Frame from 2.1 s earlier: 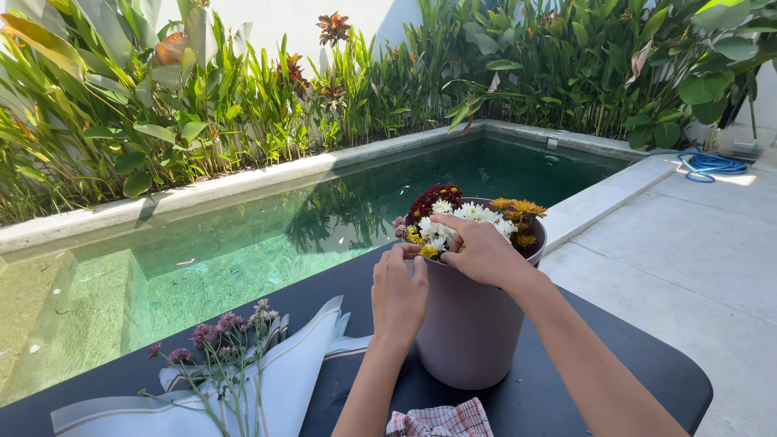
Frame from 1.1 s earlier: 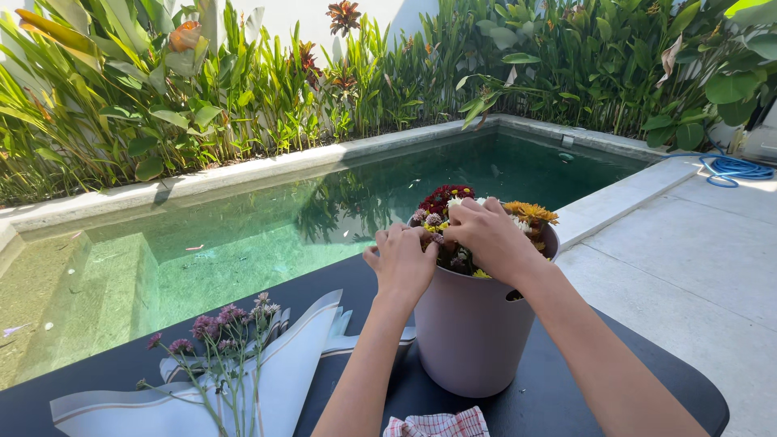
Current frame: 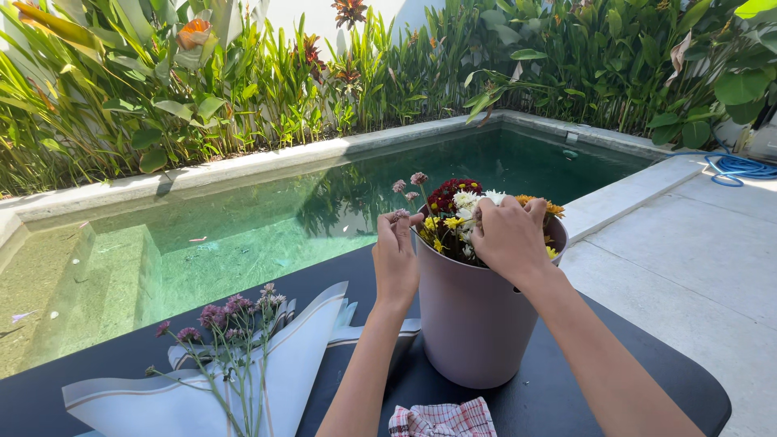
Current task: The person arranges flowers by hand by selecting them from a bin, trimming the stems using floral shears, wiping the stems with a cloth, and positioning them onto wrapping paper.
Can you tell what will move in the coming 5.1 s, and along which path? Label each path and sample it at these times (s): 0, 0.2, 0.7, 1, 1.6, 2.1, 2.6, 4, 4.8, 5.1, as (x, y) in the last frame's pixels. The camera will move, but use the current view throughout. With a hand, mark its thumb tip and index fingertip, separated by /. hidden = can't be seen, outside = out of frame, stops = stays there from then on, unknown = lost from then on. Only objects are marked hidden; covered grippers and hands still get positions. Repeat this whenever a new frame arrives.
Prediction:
branching stem of small dusty-pink flowers: (413, 204) (414, 206) (414, 210) (408, 203) (325, 238) (323, 253) (336, 246) (254, 382) outside outside
yellow chrysanthemum stem: (439, 223) (439, 223) (439, 223) (435, 231) (357, 213) (358, 217) (373, 215) (431, 228) stops
left hand: (399, 218)/(410, 218) (425, 225)/(416, 220) (436, 226)/(438, 223) (422, 209)/(424, 204) (319, 223)/(318, 214) (325, 234)/(326, 225) (334, 234)/(335, 226) (205, 397)/(206, 386) outside outside
right hand: (480, 224)/(479, 225) (471, 231)/(457, 211) (453, 240)/(453, 219) (449, 249)/(457, 245) (424, 254)/(413, 240) (420, 243)/(402, 249) (438, 245)/(421, 235) (455, 309)/(477, 261) outside outside

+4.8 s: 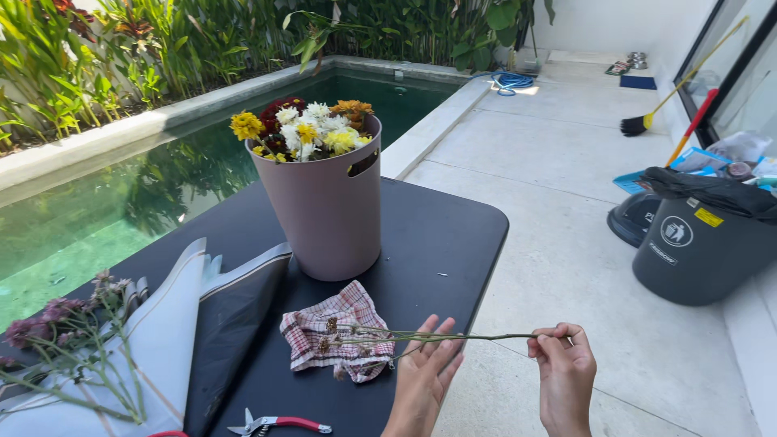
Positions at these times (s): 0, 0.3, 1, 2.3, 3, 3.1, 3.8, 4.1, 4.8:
branching stem of small dusty-pink flowers: (419, 336) (455, 337) (449, 336) (406, 316) (63, 429) outside (262, 331) (409, 312) (411, 320)
red-handled floral shears: (265, 425) (265, 425) (265, 425) (265, 425) (265, 425) (265, 425) (461, 377) (537, 395) (535, 401)
left hand: (448, 340)/(435, 318) (481, 341)/(488, 341) (475, 342)/(481, 341) (436, 328)/(442, 329) (126, 402)/(143, 391) (106, 415)/(125, 403) (311, 316)/(321, 309) (454, 316)/(462, 315) (457, 327)/(464, 326)
right hand: (542, 338)/(556, 338) (586, 379)/(600, 376) (590, 389)/(594, 391) (538, 380)/(530, 354) outside/(271, 399) outside/(265, 408) (479, 381)/(430, 356) (522, 388)/(515, 381) (523, 395)/(516, 396)

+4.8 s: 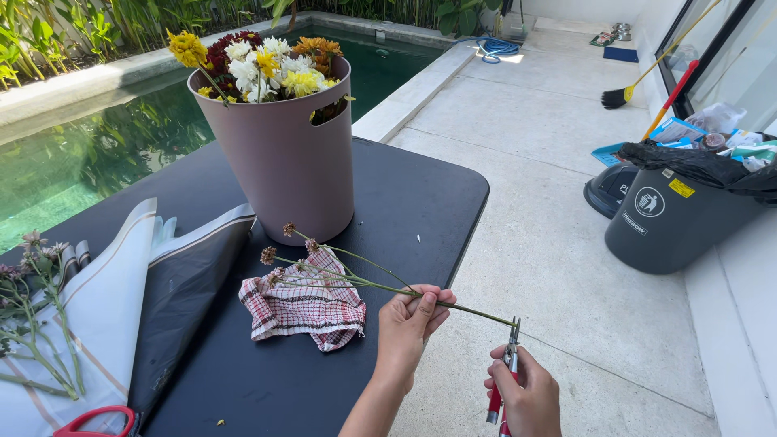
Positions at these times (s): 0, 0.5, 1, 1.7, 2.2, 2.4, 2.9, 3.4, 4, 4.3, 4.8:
branching stem of small dusty-pink flowers: (382, 286) (381, 290) (277, 292) (17, 396) (68, 353) (85, 333) (151, 305) (149, 309) (128, 326) (140, 321) (135, 320)
red-handled floral shears: (509, 368) (512, 363) (431, 345) (266, 396) stops
red and white checked cloth: (303, 302) (303, 302) (303, 302) (303, 302) (282, 312) (235, 379) (219, 413) (202, 414) (210, 431) (219, 429) (220, 429)
left hand: (432, 293)/(439, 292) (432, 297)/(439, 295) (332, 287)/(341, 284) (94, 352)/(109, 343) (148, 343)/(170, 336) (178, 339)/(193, 328) (174, 334)/(204, 333) (167, 334)/(192, 331) (137, 336)/(174, 332) (151, 334)/(181, 325) (149, 330)/(179, 323)
right hand: (497, 362)/(489, 362) (500, 361)/(501, 380) (416, 345)/(434, 316) (245, 358)/(260, 322) (310, 259)/(275, 277) (226, 349)/(218, 333) (218, 355)/(210, 347) (195, 349)/(180, 350) (202, 385)/(197, 404) (217, 384)/(214, 401) (213, 390)/(203, 403)

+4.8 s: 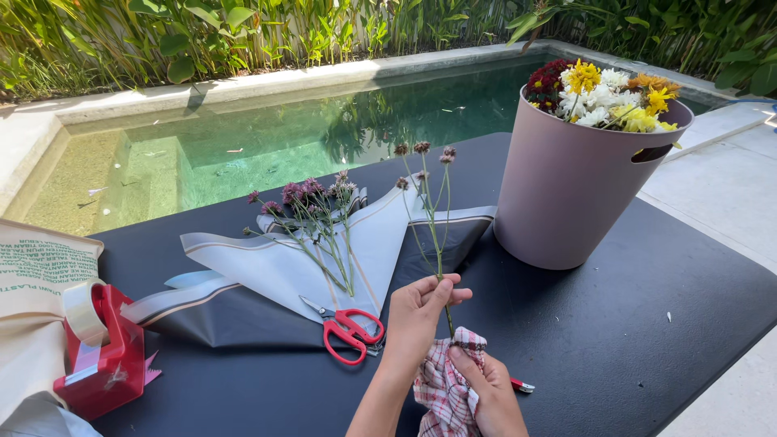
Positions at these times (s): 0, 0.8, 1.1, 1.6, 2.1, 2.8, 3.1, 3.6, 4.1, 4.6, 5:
branching stem of small dusty-pink flowers: (439, 267) (403, 253) (465, 274) (415, 257) (449, 267) (495, 272) (433, 256) (393, 254) (347, 255) (295, 259) (294, 247)
red and white checked cloth: (448, 384) (471, 377) (467, 387) (467, 401) (463, 408) (496, 287) (471, 329) (457, 377) (480, 350) (469, 310) (460, 294)
left hand: (450, 280)/(463, 285) (412, 258)/(441, 263) (474, 287)/(498, 295) (423, 265)/(446, 265) (453, 277)/(480, 293) (495, 310)/(502, 342) (442, 272)/(461, 295) (397, 260)/(416, 280) (359, 254)/(379, 261) (308, 259)/(332, 264) (308, 251)/(331, 256)
right hand: (452, 350)/(438, 354) (517, 347)/(474, 333) (479, 354)/(464, 350) (475, 398)/(477, 381) (475, 416)/(467, 393) (514, 280)/(497, 284) (478, 311)/(470, 297) (460, 366)/(447, 359) (492, 342)/(502, 317) (461, 312)/(486, 283) (350, 310)/(347, 314)

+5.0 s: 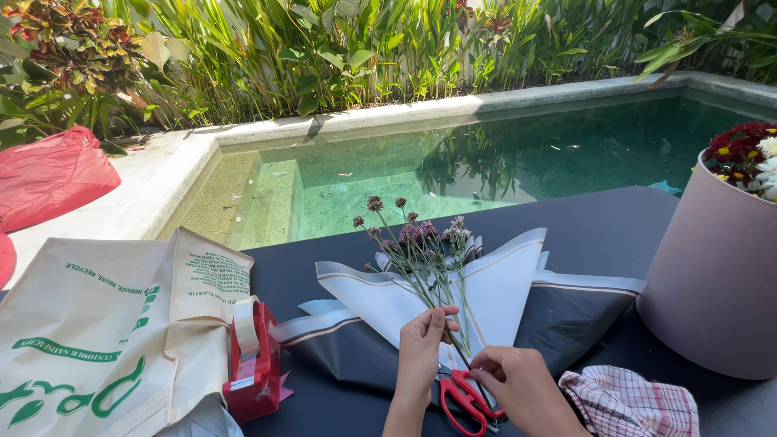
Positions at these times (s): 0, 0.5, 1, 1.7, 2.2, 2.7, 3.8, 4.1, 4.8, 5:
branching stem of small dusty-pink flowers: (430, 301) (407, 257) (404, 289) (400, 300) (405, 299) (403, 300) (397, 297) stops
left hand: (440, 306)/(461, 313) (415, 323)/(419, 310) (416, 318)/(416, 318) (436, 331)/(430, 330) (440, 335)/(424, 319) (440, 336)/(424, 320) (217, 398)/(217, 383) (220, 399)/(221, 384) (218, 395)/(217, 382) (217, 401)/(221, 382)
right hand: (475, 374)/(471, 378) (445, 308)/(446, 307) (430, 329)/(433, 339) (450, 329)/(451, 329) (455, 329)/(455, 328) (454, 332)/(455, 331) (251, 366)/(244, 384) (246, 369)/(247, 375) (239, 384)/(235, 395) (245, 397)/(241, 404)

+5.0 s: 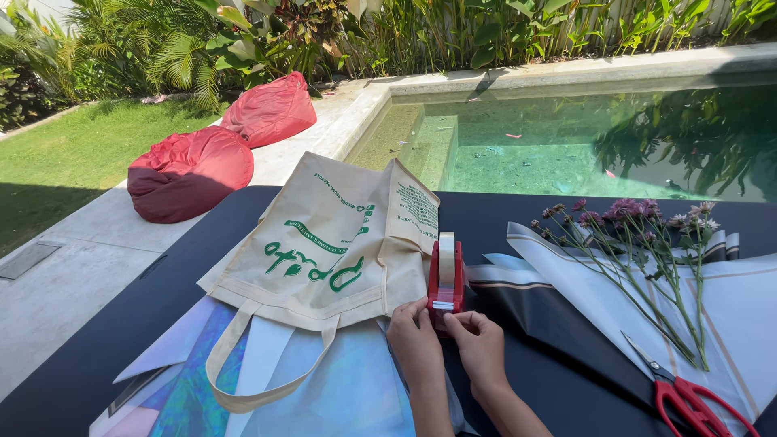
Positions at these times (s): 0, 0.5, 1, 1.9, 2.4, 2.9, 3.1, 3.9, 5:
left hand: (422, 311)/(425, 297) (429, 297)/(427, 281) (620, 318)/(627, 306) (678, 340)/(636, 311) (631, 327)/(641, 310) (637, 326)/(640, 311) (642, 328)/(640, 314) (643, 322)/(647, 324) (642, 322)/(643, 321)
right hand: (446, 317)/(442, 321) (458, 339)/(458, 343) (663, 294)/(655, 299) (661, 319)/(658, 319) (658, 325)/(651, 324) (659, 321)/(652, 329) (659, 324)/(658, 326) (665, 326)/(657, 330) (670, 331)/(665, 327)

